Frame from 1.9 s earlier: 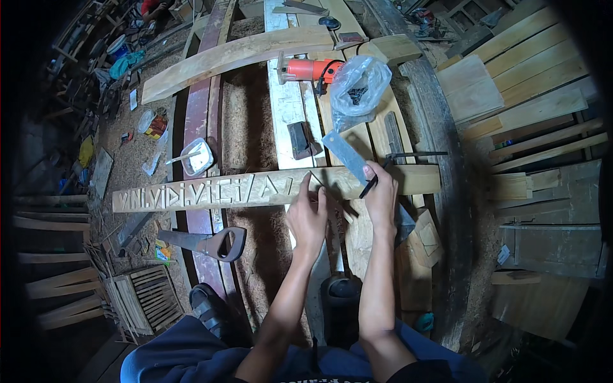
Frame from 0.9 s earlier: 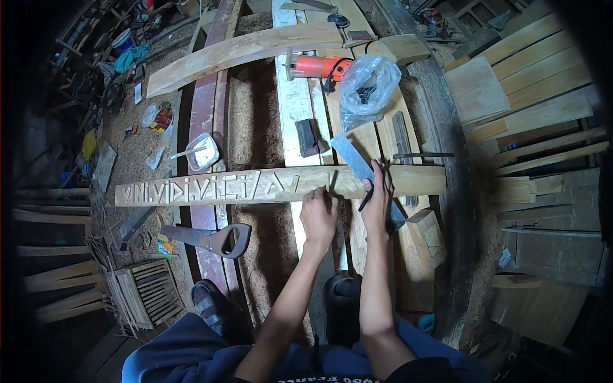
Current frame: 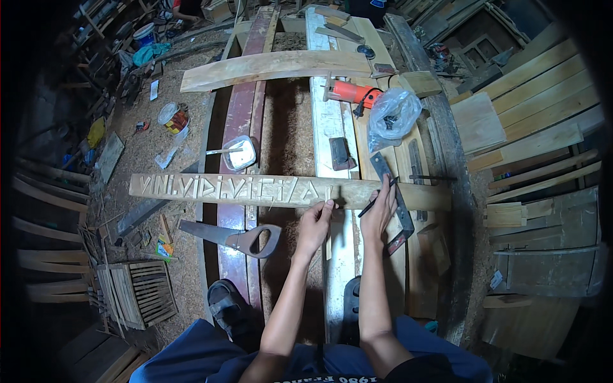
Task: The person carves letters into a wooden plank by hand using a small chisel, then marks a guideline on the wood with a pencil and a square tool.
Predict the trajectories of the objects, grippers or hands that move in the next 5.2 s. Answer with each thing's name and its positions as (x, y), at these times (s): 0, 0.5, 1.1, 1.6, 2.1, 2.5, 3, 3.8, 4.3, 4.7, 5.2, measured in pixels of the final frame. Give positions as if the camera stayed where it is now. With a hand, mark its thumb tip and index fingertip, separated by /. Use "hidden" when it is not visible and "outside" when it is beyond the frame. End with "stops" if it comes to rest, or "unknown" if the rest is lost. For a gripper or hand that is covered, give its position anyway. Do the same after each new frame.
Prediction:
black pencil: (368, 207) (366, 208) (349, 182) (345, 188) (356, 197) (352, 194) stops
thin pale wooden strip: (329, 224) (335, 227) (318, 225) (309, 223) (281, 204) (207, 240) (226, 263) (216, 262) (212, 260) (213, 259) (212, 255)
hand saw: (232, 237) (232, 237) (232, 237) (232, 237) (232, 237) (221, 233) (228, 229) (235, 252) (238, 254) (252, 259) (244, 254)
left hand: (330, 198)/(333, 206) (339, 207)/(345, 210) (319, 203)/(324, 203) (309, 200)/(315, 200) (283, 197)/(282, 191) (207, 240)/(207, 239) (226, 255)/(223, 250) (230, 256)/(230, 248) (230, 250)/(213, 241) (233, 250)/(215, 240) (232, 250)/(208, 248)
right hand: (377, 190)/(387, 173) (380, 190)/(388, 171) (353, 196)/(358, 183) (351, 194)/(355, 182) (316, 186)/(316, 172) (219, 243)/(213, 225) (262, 251)/(242, 224) (259, 272)/(249, 252) (256, 277)/(248, 260) (264, 283)/(260, 265) (260, 281)/(256, 264)

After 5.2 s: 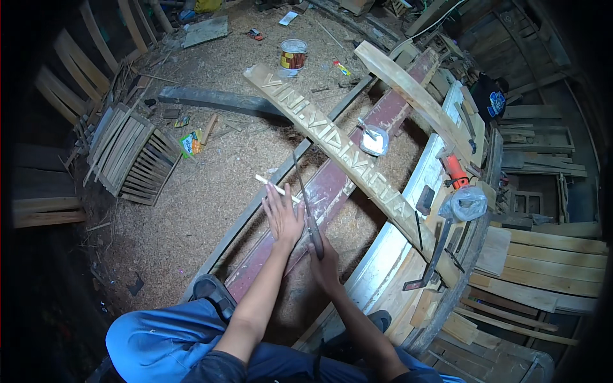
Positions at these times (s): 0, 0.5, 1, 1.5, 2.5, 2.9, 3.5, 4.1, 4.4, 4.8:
left hand: (300, 200)/(280, 181) (298, 200)/(292, 183) (298, 200)/(292, 183) (300, 202)/(293, 182) (298, 203)/(288, 180) (298, 201)/(288, 179) unknown

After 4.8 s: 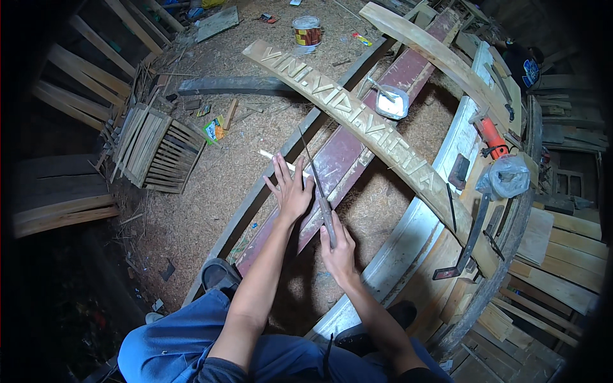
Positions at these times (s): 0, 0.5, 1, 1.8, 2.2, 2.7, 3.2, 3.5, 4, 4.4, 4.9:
hand saw: (320, 191) (321, 191) (320, 193) (320, 194) (320, 198) (320, 192) (328, 192) (321, 191) (324, 191) (324, 197) (327, 204)
left hand: (311, 177)/(300, 154) (312, 177)/(302, 157) (311, 178)/(304, 158) (310, 176)/(302, 160) (310, 176)/(300, 161) (310, 176)/(301, 159) (311, 174)/(303, 158) (309, 175)/(302, 159) (310, 178)/(302, 161) (298, 160)/(276, 146) (291, 154)/(272, 147)
right hand: (323, 227)/(334, 208) (322, 226)/(334, 207) (323, 229)/(335, 209) (325, 230)/(335, 208) (328, 232)/(337, 212) (327, 229)/(336, 209) (334, 223)/(342, 206) (327, 224)/(336, 205) (326, 226)/(335, 206) (331, 230)/(339, 210) (332, 238)/(340, 219)

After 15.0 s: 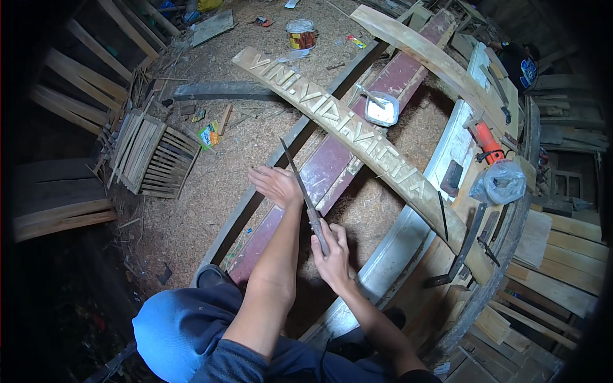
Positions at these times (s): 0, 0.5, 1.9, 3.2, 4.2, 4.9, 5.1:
hand saw: (308, 203) (313, 214) (311, 207) (312, 212) (310, 204) (319, 217) (312, 206)
right hand: (315, 238)/(322, 219) (319, 243)/(325, 224) (319, 241)/(326, 221) (320, 242)/(327, 222) (317, 231)/(324, 213) (329, 246)/(335, 227) (328, 237)/(331, 222)

